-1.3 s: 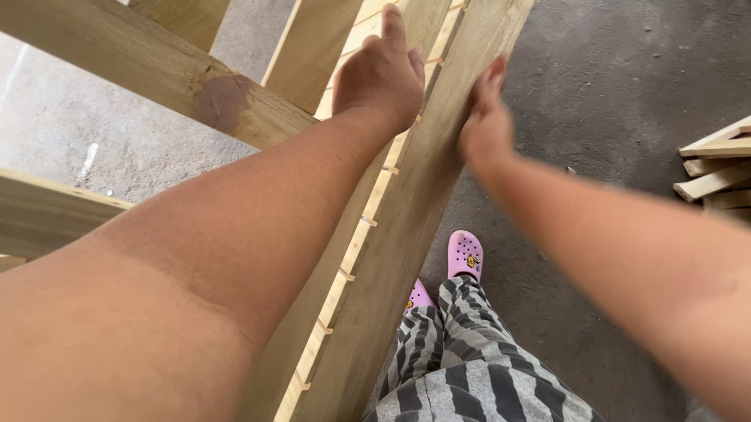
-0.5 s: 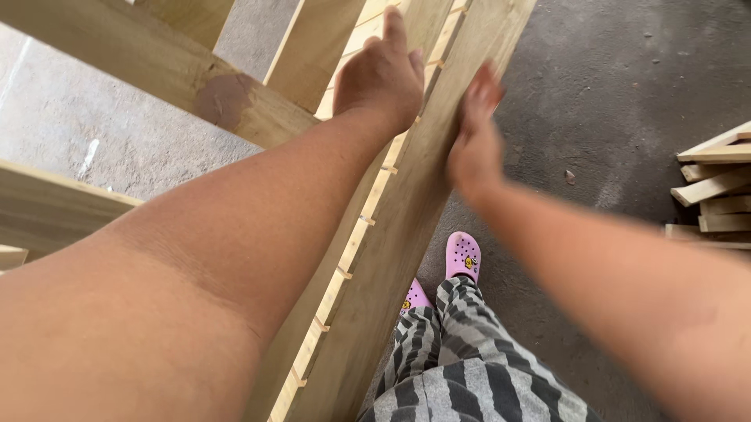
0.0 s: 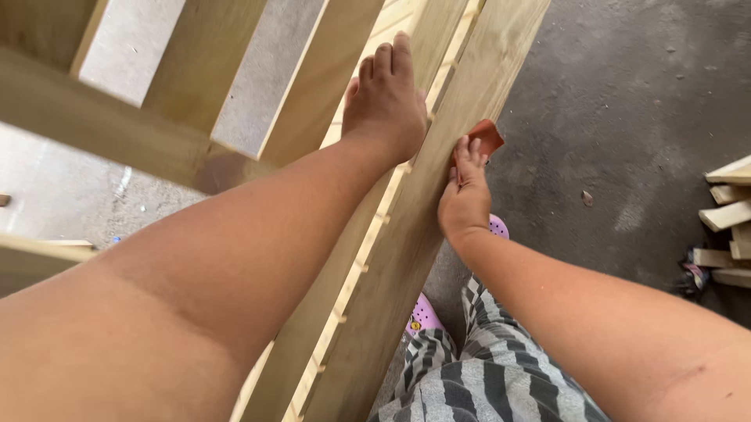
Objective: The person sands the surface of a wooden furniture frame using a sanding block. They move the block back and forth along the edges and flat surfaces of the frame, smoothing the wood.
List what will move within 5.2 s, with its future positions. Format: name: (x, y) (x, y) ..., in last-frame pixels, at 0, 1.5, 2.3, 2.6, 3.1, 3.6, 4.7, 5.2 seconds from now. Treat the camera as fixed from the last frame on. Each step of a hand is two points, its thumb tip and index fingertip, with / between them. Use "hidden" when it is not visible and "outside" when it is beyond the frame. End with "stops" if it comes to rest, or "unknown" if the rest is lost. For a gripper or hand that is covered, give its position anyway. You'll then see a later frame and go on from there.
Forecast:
reddish-orange sandpaper piece: (481, 142) (501, 116) (542, 37) (494, 133) (499, 87) (519, 20) (542, 50) (559, 70)
left hand: (419, 89)/(396, 27) outside (446, 15)/(424, 1) (446, 14)/outside (446, 13)/outside (446, 14)/outside (505, 76)/(515, 22) (530, 91)/(537, 78)
right hand: (454, 171)/(460, 137) (496, 115)/(488, 105) (518, 65)/(512, 57) (473, 157)/(489, 124) (487, 106)/(498, 74) (501, 77)/(502, 38) (563, 28)/(561, 0) (557, 50)/(523, 72)

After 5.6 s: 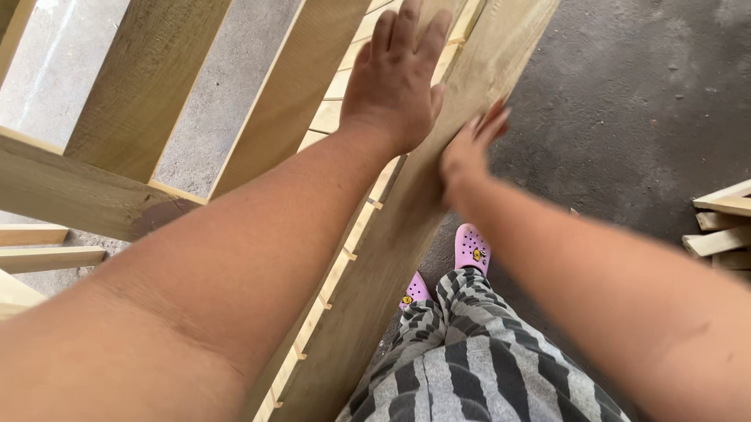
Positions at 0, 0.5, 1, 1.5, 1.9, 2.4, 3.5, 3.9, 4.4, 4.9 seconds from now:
reddish-orange sandpaper piece: (493, 117) (482, 150) (497, 86) (513, 17) (487, 11) (465, 41) (424, 117) (408, 146) (432, 106) (455, 68)
left hand: (438, 77)/(437, 5) (434, 83)/(431, 5) (437, 84)/(430, 5) (410, 41)/(405, 2) (409, 43)/(406, 12) (410, 43)/(407, 10) (401, 65)/(391, 24) (400, 60)/(391, 28) (398, 62)/(389, 33) (404, 56)/(401, 27)
right hand: (485, 110)/(512, 111) (465, 153)/(497, 134) (488, 83)/(511, 53) (485, 39)/(518, 13) (464, 35)/outside (445, 61)/(456, 13) (472, 17)/(475, 4) (403, 148)/(414, 107) (473, 8)/outside (447, 89)/(458, 54)

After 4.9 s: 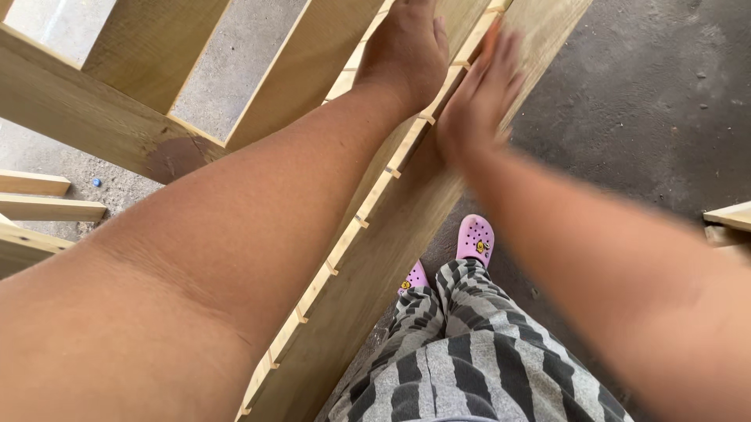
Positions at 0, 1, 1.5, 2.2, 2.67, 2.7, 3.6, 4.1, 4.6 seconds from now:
reddish-orange sandpaper piece: (489, 42) (510, 4) outside outside outside outside outside outside (506, 43)
left hand: (441, 18)/outside outside outside outside outside stops
right hand: (478, 63)/(493, 28) (513, 32)/outside (519, 9)/outside outside outside outside outside (525, 12)/outside (496, 63)/(522, 22)

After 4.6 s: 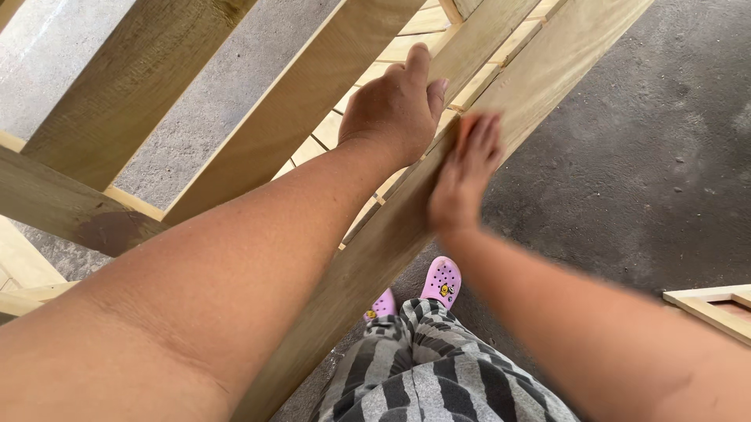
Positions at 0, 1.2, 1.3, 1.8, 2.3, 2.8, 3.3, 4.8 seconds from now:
reddish-orange sandpaper piece: (472, 129) (491, 169) (507, 162) (500, 157) outside outside outside (556, 83)
left hand: (441, 82)/(417, 64) (438, 86)/(420, 74) (438, 86)/(419, 71) (443, 99)/(453, 30) outside outside outside (554, 100)/(578, 26)
right hand: (460, 146)/(488, 113) (482, 169)/(508, 147) (492, 171)/(515, 155) (485, 169)/(508, 150) (537, 30)/outside outside outside (609, 96)/(589, 107)

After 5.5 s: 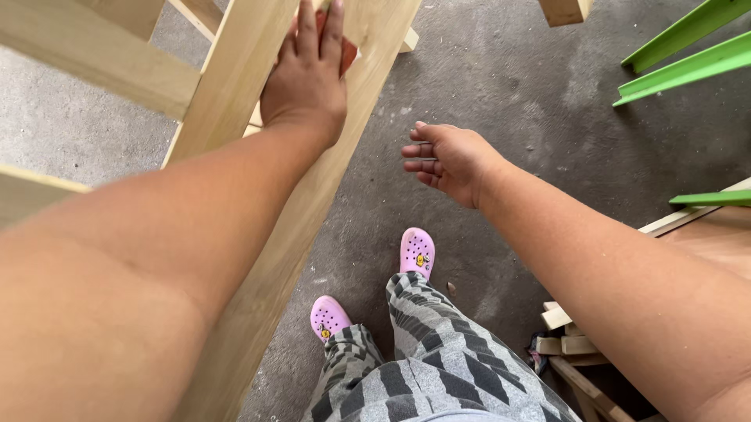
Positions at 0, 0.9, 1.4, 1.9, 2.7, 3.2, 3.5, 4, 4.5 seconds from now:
reddish-orange sandpaper piece: (331, 47) hidden hidden (259, 243) (346, 9) (272, 205) (320, 69) (269, 137) (277, 83)
left hand: (339, 74)/(332, 1) (335, 164)/(353, 129) (322, 261)/(341, 226) (313, 285)/(320, 259) (402, 54)/(404, 36) (324, 239)/(342, 213) (370, 113)/(385, 89) (338, 165)/(362, 126) (354, 101)/(364, 61)
right hand: (422, 124)/(412, 138) (390, 191)/(382, 204) (391, 205)/(382, 215) (400, 200)/(390, 211) (467, 103)/(456, 119) (430, 125)/(420, 140) (438, 119)/(428, 133) (427, 111)/(417, 126) (426, 101)/(418, 117)

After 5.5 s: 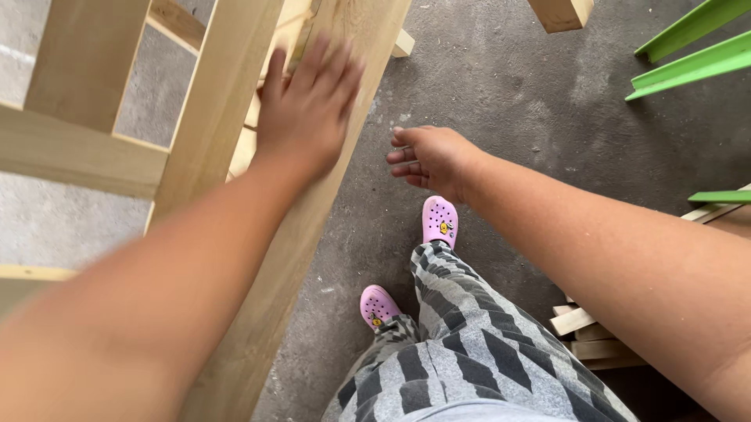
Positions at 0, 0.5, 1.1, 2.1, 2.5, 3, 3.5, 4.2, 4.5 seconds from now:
reddish-orange sandpaper piece: (268, 91) (291, 207) (273, 166) (289, 94) (292, 92) (308, 82) (315, 55) (318, 53) (276, 158)
left hand: (350, 98)/(359, 55) (295, 216)/(283, 177) (293, 186)/(249, 134) (316, 87)/(287, 41) (314, 89)/(289, 33) (324, 87)/(297, 32) (335, 59)/(301, 2) (339, 70)/(304, 4) (304, 173)/(263, 118)
right hand: (398, 132)/(394, 146) (383, 147)/(379, 162) (379, 150)/(376, 166) (385, 89)/(384, 73) (360, 31)/(376, 49) (363, 21)/(354, 42) (367, 4)/(357, 31) (389, 12)/(409, 19) (380, 42)/(401, 42)

